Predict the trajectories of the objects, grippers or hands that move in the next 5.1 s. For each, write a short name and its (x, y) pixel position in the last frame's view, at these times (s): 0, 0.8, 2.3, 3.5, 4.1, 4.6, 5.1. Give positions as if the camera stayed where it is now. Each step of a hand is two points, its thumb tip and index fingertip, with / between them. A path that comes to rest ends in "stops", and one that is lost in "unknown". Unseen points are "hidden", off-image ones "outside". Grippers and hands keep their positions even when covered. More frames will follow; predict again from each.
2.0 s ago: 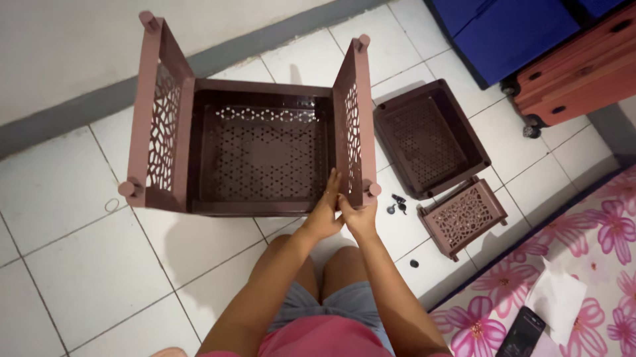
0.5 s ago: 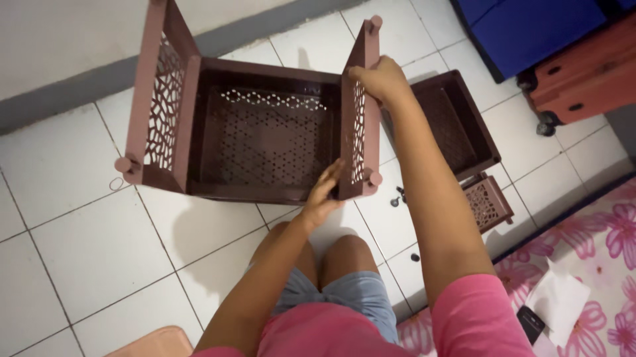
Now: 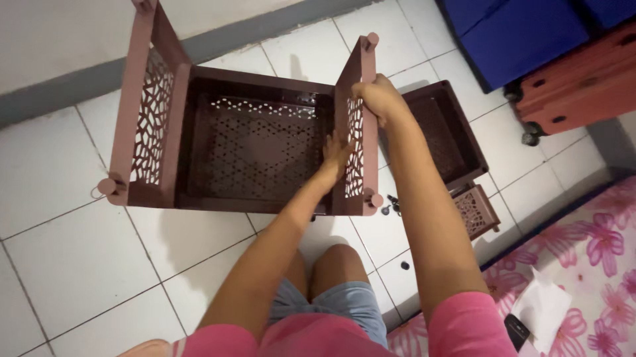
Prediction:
pink lattice side panel: (356, 134) (400, 156) (454, 223) (462, 225) (474, 223) stops
dark brown perforated basket rack: (260, 142) (260, 142) (260, 142) (260, 142) (260, 142) (273, 154) (275, 143)
left hand: (354, 141)/(332, 129) (347, 164)/(350, 153) (391, 232)/(389, 221) (380, 234)/(383, 229) (371, 235)/(374, 221) (282, 227)/(278, 213) (279, 220)/(271, 181)
right hand: (355, 92)/(364, 84) (445, 121)/(433, 114) (423, 253)/(420, 250) (436, 250)/(431, 248) (404, 222)/(400, 207) (336, 192)/(333, 176) (342, 191)/(352, 163)

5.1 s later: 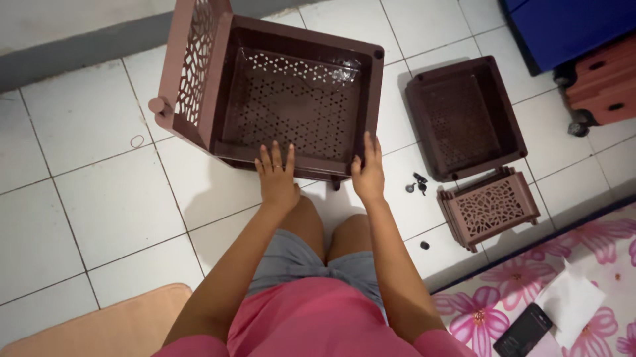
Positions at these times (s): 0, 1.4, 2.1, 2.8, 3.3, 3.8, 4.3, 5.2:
pink lattice side panel: (196, 64) (196, 64) (196, 64) (196, 64) (196, 64) (196, 64) (196, 64) (254, 90)
dark brown perforated basket rack: (296, 104) (337, 113) (337, 126) stops
thin wire strand: hidden hidden (356, 103) (372, 170) (379, 199) (376, 190) (379, 197) (387, 216)
left hand: (295, 183)/(289, 144) (326, 181)/(322, 156) (330, 167)/(334, 149) (404, 230)/(412, 219) (413, 234)/(422, 223) (410, 232)/(418, 221) (406, 222)/(414, 210) (263, 174)/(222, 149)
right hand: (357, 158)/(369, 131) (361, 118)/(369, 102) (363, 104)/(367, 104) (417, 236)/(419, 238) (401, 232)/(400, 233) (403, 222)/(405, 214) (423, 207)/(425, 188) (262, 172)/(290, 118)

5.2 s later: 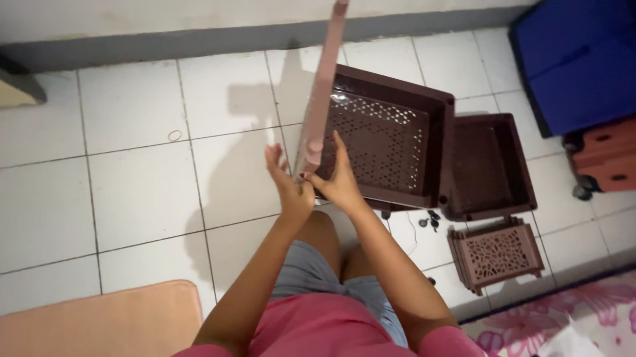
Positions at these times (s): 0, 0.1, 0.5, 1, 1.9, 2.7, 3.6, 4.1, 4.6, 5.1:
pink lattice side panel: (320, 99) (317, 98) (328, 99) (325, 101) (322, 103) (320, 117) (342, 118) (397, 147) (429, 157) (466, 188)
left hand: (305, 176)/(273, 148) (311, 175)/(283, 147) (316, 170)/(301, 150) (303, 171)/(302, 151) (316, 185)/(300, 152) (298, 156)/(294, 135) (336, 61)/(323, 64) (414, 169)/(382, 127) (395, 199)/(405, 146) (397, 215)/(425, 168)
right hand: (305, 175)/(338, 129) (300, 174)/(334, 130) (292, 173)/(300, 171) (297, 173)/(303, 177) (301, 193)/(301, 187) (324, 84)/(340, 67) (347, 90)/(358, 59) (425, 138)/(430, 109) (438, 167)/(433, 145) (491, 257)/(484, 242)

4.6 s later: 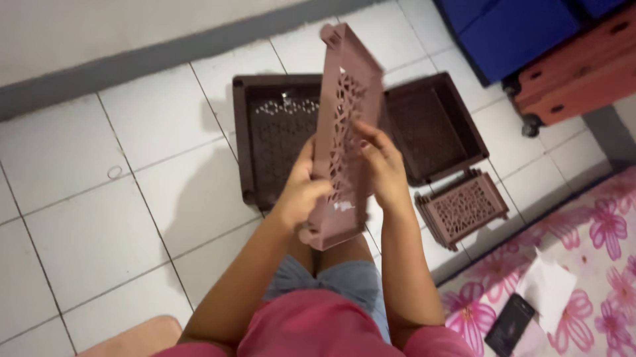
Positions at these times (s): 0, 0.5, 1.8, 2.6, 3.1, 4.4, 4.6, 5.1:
pink lattice side panel: (345, 137) (383, 158) (421, 192) (438, 224) (437, 226) (464, 215) stops
dark brown perforated basket rack: (298, 141) (298, 141) (298, 141) (298, 141) (298, 141) (322, 146) (317, 142) (304, 145)
left hand: (330, 185)/(330, 130) (336, 199)/(357, 148) (408, 221)/(422, 184) (392, 215)/(390, 210) (385, 220)/(382, 217) (348, 207)/(353, 199) (352, 221)/(351, 216) (352, 194)/(355, 199)
right hand: (365, 145)/(358, 125) (438, 220)/(432, 207) (426, 271)/(416, 271) (420, 252)/(421, 249) (420, 254)/(417, 252) (372, 181)/(379, 178) (364, 184)/(375, 188) (362, 188)/(373, 188)

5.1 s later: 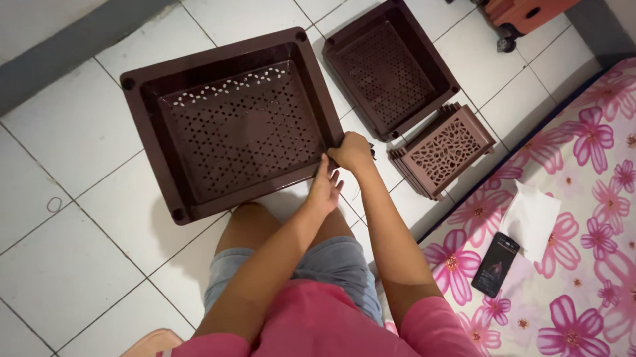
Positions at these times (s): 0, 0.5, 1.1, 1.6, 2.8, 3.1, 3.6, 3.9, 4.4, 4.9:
dark brown perforated basket rack: (237, 127) (237, 126) (236, 127) (228, 133) (206, 140) (191, 139) (191, 137) (193, 133) (186, 136) (183, 131)
left hand: (323, 159)/(331, 161) (315, 157)/(334, 162) (315, 159)/(330, 167) (290, 161)/(297, 153) (177, 184)/(203, 173) (163, 175)/(192, 173) (179, 170)/(213, 166) (194, 163)/(221, 177) (187, 171)/(216, 189) (173, 81)/(143, 85)
right hand: (330, 152)/(343, 148) (330, 154)/(345, 155) (329, 157)/(344, 151) (318, 145)/(344, 117) (175, 179)/(209, 169) (173, 187)/(205, 166) (182, 185)/(211, 166) (173, 187)/(204, 185) (173, 190)/(199, 178) (184, 207)/(215, 176)

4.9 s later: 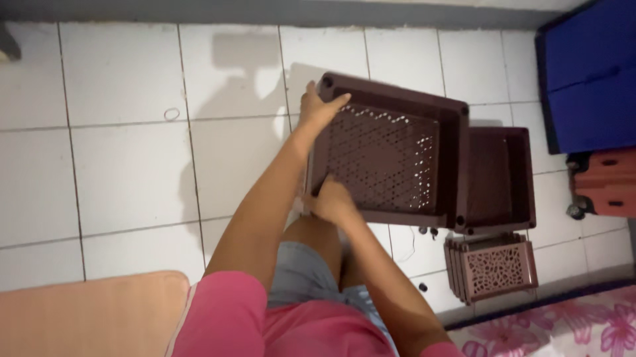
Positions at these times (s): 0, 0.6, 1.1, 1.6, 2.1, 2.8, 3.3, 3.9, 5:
dark brown perforated basket rack: (386, 154) (384, 153) (384, 156) (382, 160) (378, 156) (371, 157) (360, 159) (358, 158) (361, 152)
left hand: (348, 99)/(313, 87) (322, 106)/(315, 106) (323, 109)/(312, 106) (326, 109)/(310, 90) (325, 107)/(311, 89) (315, 107)/(304, 85) (307, 106)/(301, 87) (304, 105)/(299, 82) (304, 103)/(306, 84)
right hand: (301, 199)/(331, 186) (301, 205)/(325, 190) (299, 207)/(323, 191) (297, 132)/(325, 115) (297, 125)/(309, 124) (431, 119)/(454, 114) (429, 129)/(432, 123) (431, 130)/(432, 127) (428, 201)/(436, 194)

